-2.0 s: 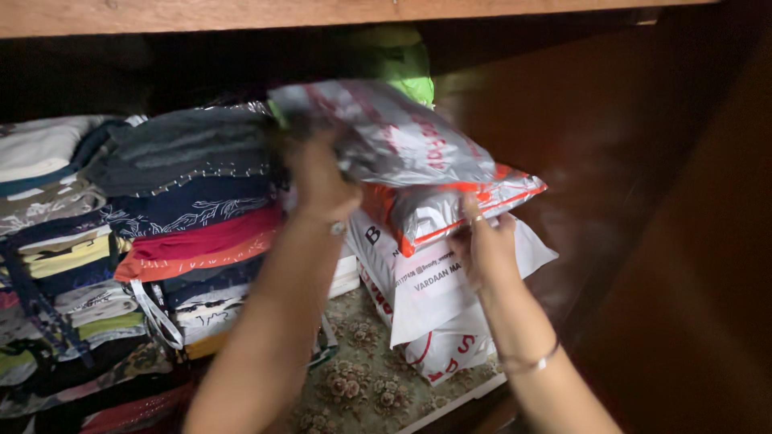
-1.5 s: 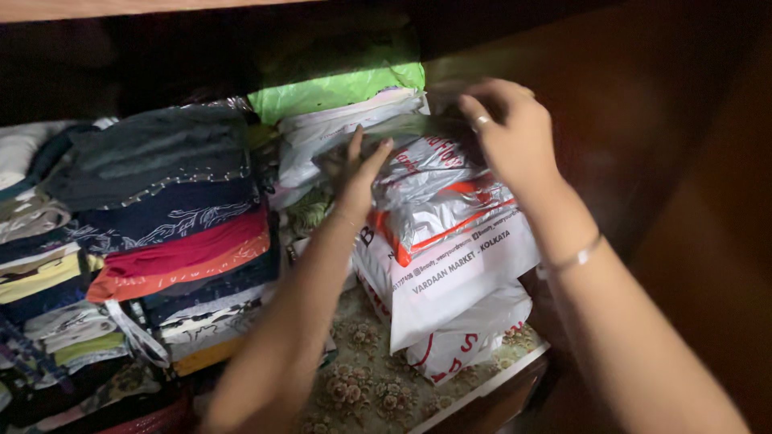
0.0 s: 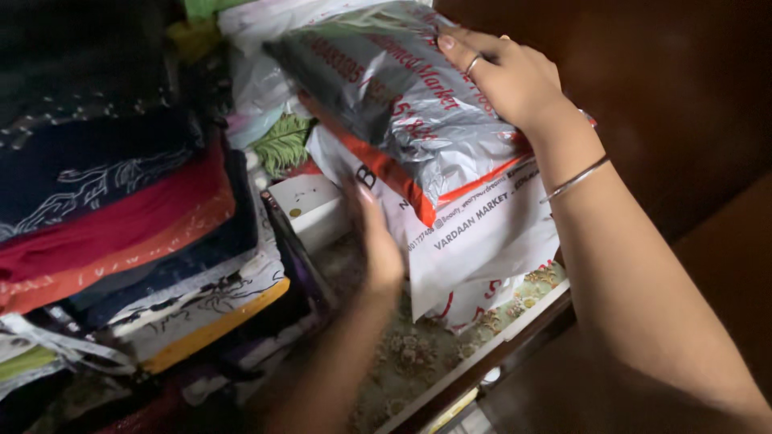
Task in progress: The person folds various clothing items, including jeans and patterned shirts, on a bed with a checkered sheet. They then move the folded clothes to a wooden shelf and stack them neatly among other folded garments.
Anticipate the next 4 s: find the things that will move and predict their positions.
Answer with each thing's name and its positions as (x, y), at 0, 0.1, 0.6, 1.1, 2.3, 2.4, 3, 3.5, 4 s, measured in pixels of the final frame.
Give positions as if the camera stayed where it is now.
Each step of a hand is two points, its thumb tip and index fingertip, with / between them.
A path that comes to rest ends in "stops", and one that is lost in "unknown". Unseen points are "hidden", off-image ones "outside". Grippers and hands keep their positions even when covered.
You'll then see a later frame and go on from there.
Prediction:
grey plastic bag with red lettering: (396, 87) (392, 91) (387, 90) (379, 82) (381, 91) (385, 99) (394, 93) (404, 100) (391, 85)
left hand: (360, 195)/(356, 179) (452, 261)/(378, 223) (469, 299)/(383, 250) (447, 310)/(412, 289) (528, 301)/(533, 274) (544, 320)/(557, 307) (543, 200)/(537, 169) (485, 291)/(499, 288) (352, 149)/(338, 128)
right hand: (446, 47)/(447, 37) (441, 45)/(444, 36) (435, 47)/(441, 33) (443, 47)/(442, 34) (447, 59)/(445, 47) (448, 60)/(446, 47) (454, 62)/(454, 59) (482, 72)/(476, 74) (481, 62)/(468, 62)

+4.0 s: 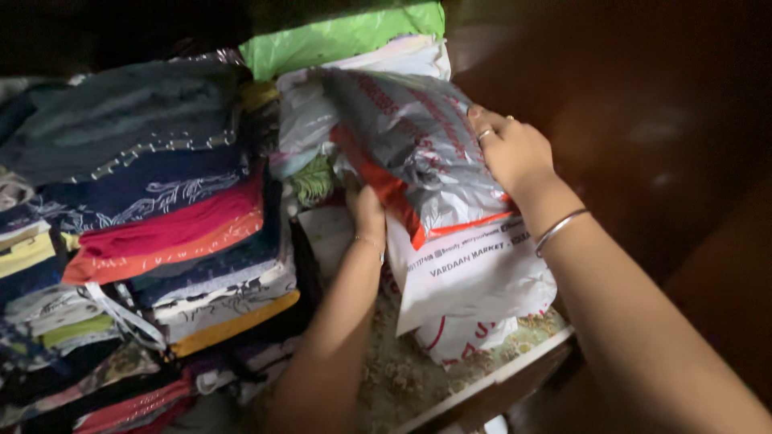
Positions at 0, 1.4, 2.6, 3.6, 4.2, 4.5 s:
grey plastic bag with red lettering: (410, 130) (456, 140) (450, 127) (451, 123) (435, 129) (435, 129)
left hand: (381, 182)/(370, 165) (405, 111)/(393, 96) (390, 117)/(369, 111) (379, 106)/(358, 103) (380, 193)/(364, 190) (378, 198)/(376, 191)
right hand: (478, 113)/(472, 113) (412, 121)/(423, 116) (460, 67)/(462, 75) (526, 195)/(557, 179) (509, 228)/(543, 208) (513, 238)/(554, 213)

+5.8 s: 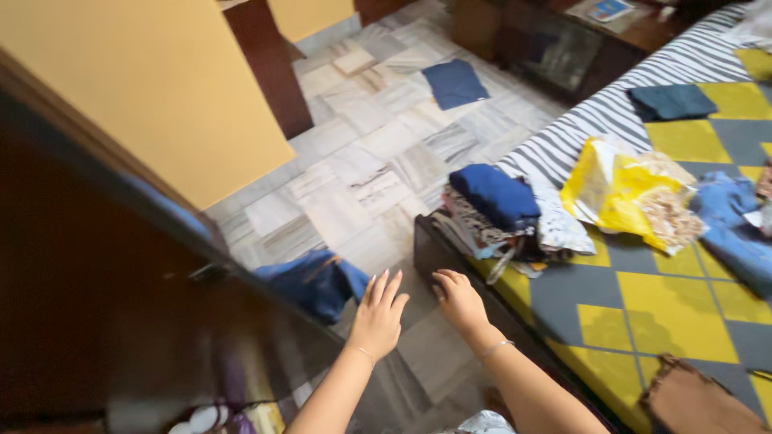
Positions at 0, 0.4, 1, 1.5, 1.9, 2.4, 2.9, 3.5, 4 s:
white floral folded garment: (557, 219) (557, 219) (535, 226) (560, 253) (650, 286) (750, 310) stops
brown folded garment: (697, 403) (697, 403) (697, 403) (697, 403) (697, 403) (651, 390) (659, 369) (751, 412) hidden
left hand: (396, 314)/(404, 295) (465, 307)/(469, 294) (497, 316)/(497, 307) (516, 249)/(520, 263) (551, 266)/(535, 263) (593, 359)/(579, 352) (598, 340)/(583, 326) (742, 402)/(740, 384) (724, 357)/(729, 339)
right hand: (435, 288)/(436, 274) (522, 294)/(518, 289) (521, 244)/(511, 259) (583, 275)/(592, 275) (715, 304)/(729, 299) (648, 407)/(656, 392) outside outside outside

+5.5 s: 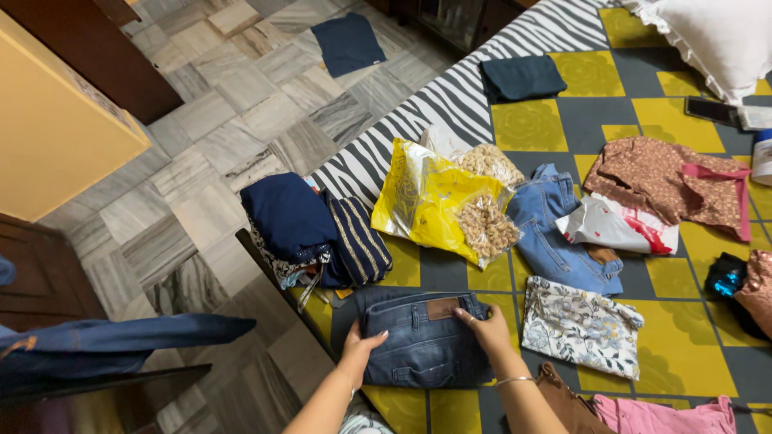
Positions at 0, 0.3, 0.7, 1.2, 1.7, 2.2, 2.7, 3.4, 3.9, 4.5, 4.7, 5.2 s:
dark blue folded jeans: (422, 339) (416, 320) (417, 327) (436, 325) (436, 324) (428, 336) stops
yellow plastic bag: (432, 201) (432, 201) (428, 199) (502, 136) (564, 146) stops
dark teal folded garment: (521, 77) (521, 77) (521, 77) (521, 77) (521, 77) (521, 77) (521, 77) (521, 77) (516, 77) (438, 231) (418, 264) (368, 348)
left hand: (384, 334)/(374, 316) (382, 323)/(358, 313) (391, 334)/(357, 301) (396, 333)/(363, 301) (398, 335)/(364, 304) (393, 338)/(360, 306) (390, 333)/(356, 304) (437, 252)/(392, 224) (404, 262)/(383, 239) (409, 238)/(373, 240) (378, 236)/(393, 233) (321, 312)/(346, 272)
right hand: (461, 309)/(484, 302) (455, 297)/(476, 272) (446, 253)/(450, 217) (531, 161)/(527, 157) (540, 175)/(557, 152) (479, 240)/(464, 211) (531, 242)/(535, 236) (518, 108)/(512, 121) (510, 87)/(504, 86) (480, 214)/(461, 213) (449, 248)/(435, 238) (381, 319)/(377, 318)

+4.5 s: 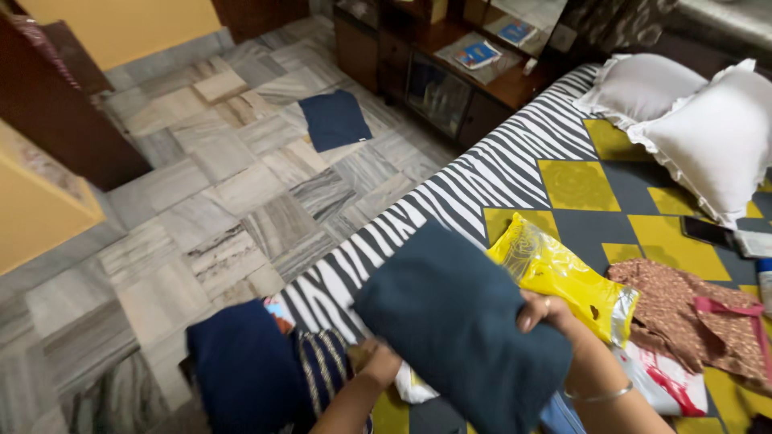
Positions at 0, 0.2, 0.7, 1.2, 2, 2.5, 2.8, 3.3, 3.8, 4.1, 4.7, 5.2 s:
dark teal folded garment: (464, 325) (426, 417) outside outside hidden hidden hidden hidden hidden hidden hidden hidden
left hand: (426, 334)/(383, 314) (377, 356)/(405, 328) outside/(318, 429) outside outside unknown
right hand: (525, 314)/(499, 303) (475, 384)/(458, 352) outside outside unknown

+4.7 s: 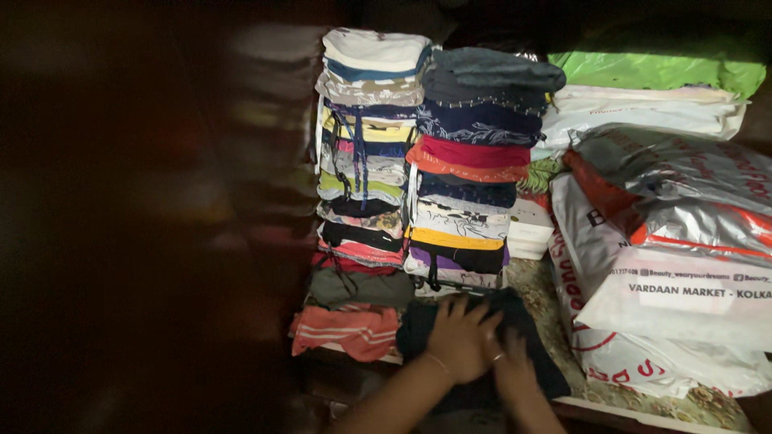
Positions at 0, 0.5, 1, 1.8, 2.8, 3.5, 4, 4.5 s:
left hand: (496, 352)/(498, 314) (463, 233)/(465, 218) (466, 231)/(473, 198) (436, 242)/(453, 205) (437, 250)/(464, 198) (443, 248)/(459, 202) (444, 246)/(453, 212) (478, 230)/(497, 187)
right hand: (484, 327)/(494, 316) (475, 184)/(490, 83) (495, 177)/(471, 106) (525, 88)/(504, 109) (536, 87)/(515, 133) (507, 139)/(508, 155) (549, 80)/(507, 144) (563, 33)/(523, 83)

